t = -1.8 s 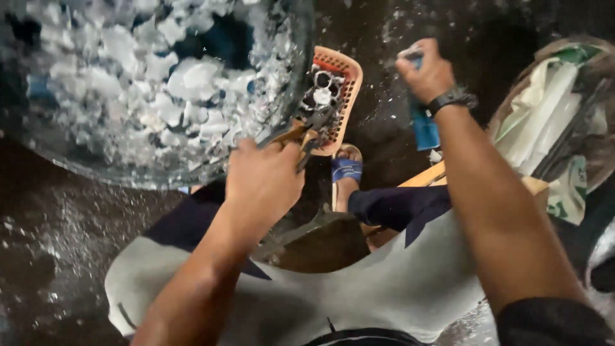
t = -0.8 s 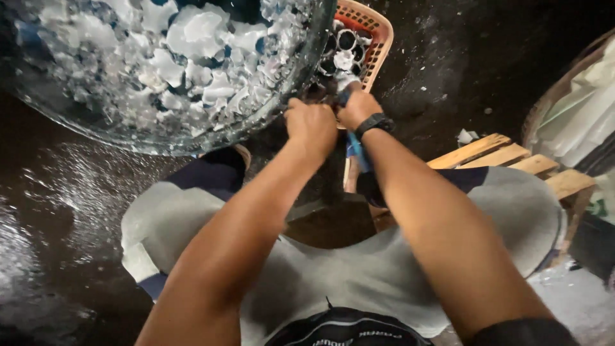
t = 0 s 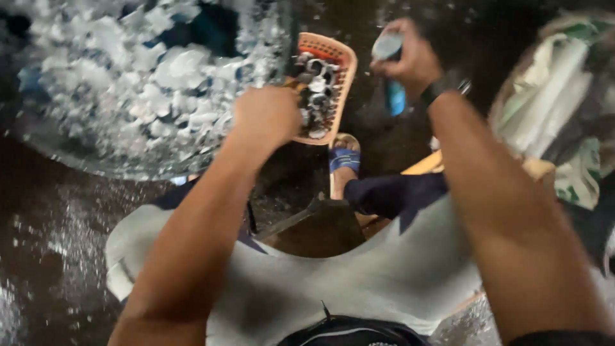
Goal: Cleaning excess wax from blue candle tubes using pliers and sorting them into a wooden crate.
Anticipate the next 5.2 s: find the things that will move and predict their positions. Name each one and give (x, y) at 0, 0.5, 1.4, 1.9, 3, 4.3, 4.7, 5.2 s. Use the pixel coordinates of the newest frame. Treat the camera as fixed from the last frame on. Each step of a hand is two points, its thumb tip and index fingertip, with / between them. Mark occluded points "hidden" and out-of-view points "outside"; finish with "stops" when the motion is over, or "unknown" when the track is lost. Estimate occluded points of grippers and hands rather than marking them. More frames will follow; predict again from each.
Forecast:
yellow-handled pliers: (293, 90) (294, 105) outside outside outside outside (106, 29) (107, 35)
blue candle tube: (392, 77) (501, 238) hidden hidden hidden hidden hidden hidden
blue candle tube: hidden hidden hidden hidden (177, 26) (180, 1) outside outside
left hand: (290, 112)/(286, 113) (290, 127)/(274, 115) outside/(25, 21) outside outside (78, 72)/(61, 71) (149, 91)/(131, 83) (140, 97)/(124, 90)
right hand: (375, 66)/(387, 39) (518, 198)/(531, 198) (295, 30)/(287, 26) (221, 42)/(226, 38) (180, 72)/(190, 61) outside/(173, 23) outside/(176, 14) outside/(182, 11)

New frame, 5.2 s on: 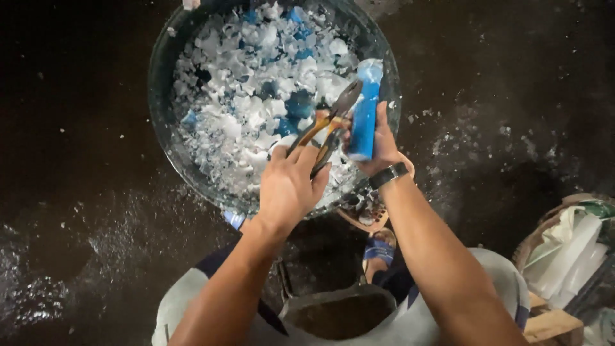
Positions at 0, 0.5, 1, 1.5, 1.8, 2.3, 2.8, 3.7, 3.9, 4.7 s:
yellow-handled pliers: (328, 123) (322, 109) (383, 118) (451, 173) (469, 165) (479, 156) (500, 180) (448, 178) (437, 179) (368, 214)
blue candle tube: (365, 111) (376, 102) (459, 167) (500, 176) (489, 173) (518, 192) (517, 203) (486, 181) (476, 179) (418, 209)
left hand: (326, 164)/(316, 155) (320, 154)/(309, 149) (379, 169)/(364, 162) (438, 212)/(423, 201) (457, 198)/(446, 190) (471, 198)/(451, 186) (491, 222)/(470, 207) (422, 205)/(418, 199) (414, 211)/(412, 201) (373, 235)/(360, 227)
right hand: (384, 95)/(351, 115) (396, 88)/(359, 102) (441, 171)/(452, 139) (484, 168)/(510, 151) (475, 171)/(502, 155) (536, 167)/(514, 153) (560, 175)/(501, 170) (467, 176)/(494, 153) (459, 181)/(482, 154) (404, 205)/(420, 196)

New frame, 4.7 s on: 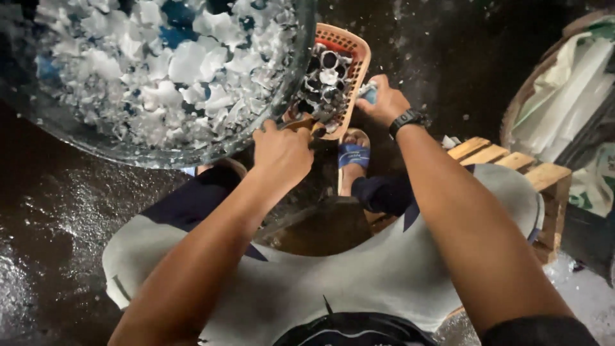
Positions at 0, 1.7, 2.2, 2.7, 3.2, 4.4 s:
yellow-handled pliers: (303, 127) (318, 84) (319, 59) (46, 10) outside outside
blue candle tube: (375, 102) hidden (480, 246) hidden hidden hidden
left hand: (313, 150)/(298, 144) (320, 103)/(309, 96) (301, 93)/(297, 103) (57, 49)/(111, 29) outside outside

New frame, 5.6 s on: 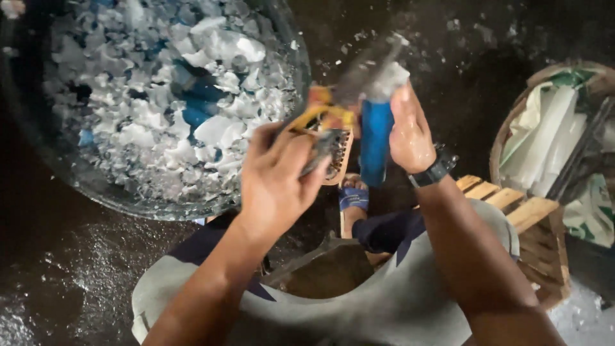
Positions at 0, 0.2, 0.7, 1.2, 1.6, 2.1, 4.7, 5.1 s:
yellow-handled pliers: (327, 111) (309, 104) (334, 124) (332, 145) (312, 171) (308, 170) (118, 132) outside
blue candle tube: (378, 127) (402, 112) (405, 100) (391, 118) (409, 151) (350, 191) hidden hidden
left hand: (328, 151)/(316, 145) (309, 150)/(294, 135) (320, 157)/(309, 159) (327, 181)/(315, 165) (313, 198)/(302, 198) (305, 185)/(303, 185) (129, 157)/(144, 132) outside
right hand: (400, 89)/(386, 62) (385, 83)/(398, 65) (390, 101)/(406, 67) (375, 117)/(390, 92) (387, 120)/(410, 108) (334, 164)/(347, 156) (422, 90)/(419, 82) (198, 110)/(199, 110)

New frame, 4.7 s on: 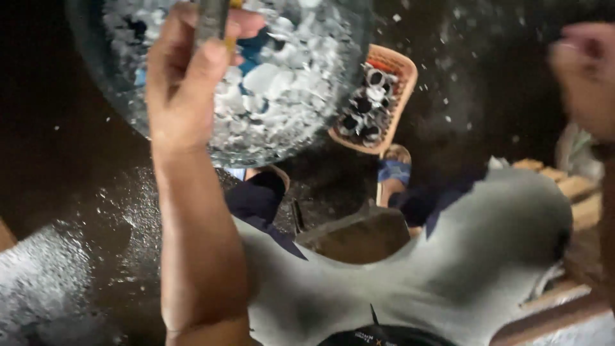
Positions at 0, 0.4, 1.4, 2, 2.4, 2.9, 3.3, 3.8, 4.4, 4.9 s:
yellow-handled pliers: (215, 17) outside hidden outside outside outside outside (350, 16) (383, 52) (354, 109)
blue candle tube: hidden hidden (240, 33) (281, 50) (318, 47) (344, 11) (396, 13) (461, 38) (488, 49) (416, 130)
left hand: (226, 46)/(236, 27) outside outside/(26, 1) (120, 8)/(126, 9) (241, 44)/(219, 39) (259, 67)/(235, 58) (295, 62)/(273, 55) (339, 75)/(319, 65) (363, 108)/(348, 93) (351, 133)/(346, 130)
right hand: (523, 30)/(520, 21) (253, 52)/(253, 54) (254, 22)/outside (265, 26)/(282, 4) (288, 24)/outside outside outside outside outside (400, 91)/(409, 86)

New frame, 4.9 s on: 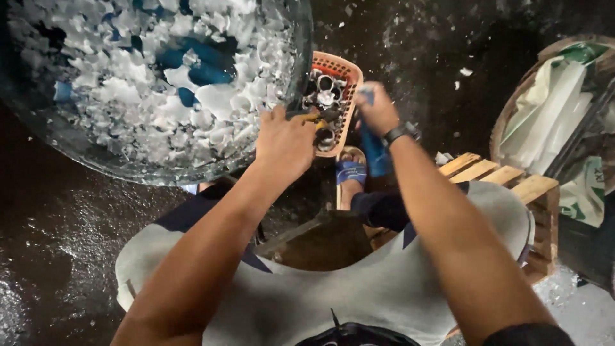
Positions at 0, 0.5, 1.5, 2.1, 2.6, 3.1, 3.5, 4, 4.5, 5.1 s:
yellow-handled pliers: (309, 118) (319, 132) (303, 94) (298, 108) (221, 12) outside outside outside outside (107, 21)
blue candle tube: (373, 135) (353, 156) (371, 116) (534, 229) hidden hidden hidden hidden hidden hidden
blue candle tube: hidden hidden hidden hidden hidden hidden hidden (167, 50) (193, 16) (216, 55)
left hand: (309, 143)/(304, 140) (317, 154)/(309, 147) (305, 120)/(294, 108) (299, 118)/(277, 128) (205, 44)/(218, 45) outside outside outside outside (142, 65)/(122, 64)
right hand: (354, 98)/(362, 92) (341, 129)/(347, 115) (351, 114)/(358, 92) (568, 200)/(574, 195) (514, 187)/(517, 181) (225, 65)/(226, 61) (226, 91)/(226, 80) (191, 56)/(202, 86) (177, 27)/(180, 12) (190, 61)/(212, 35)

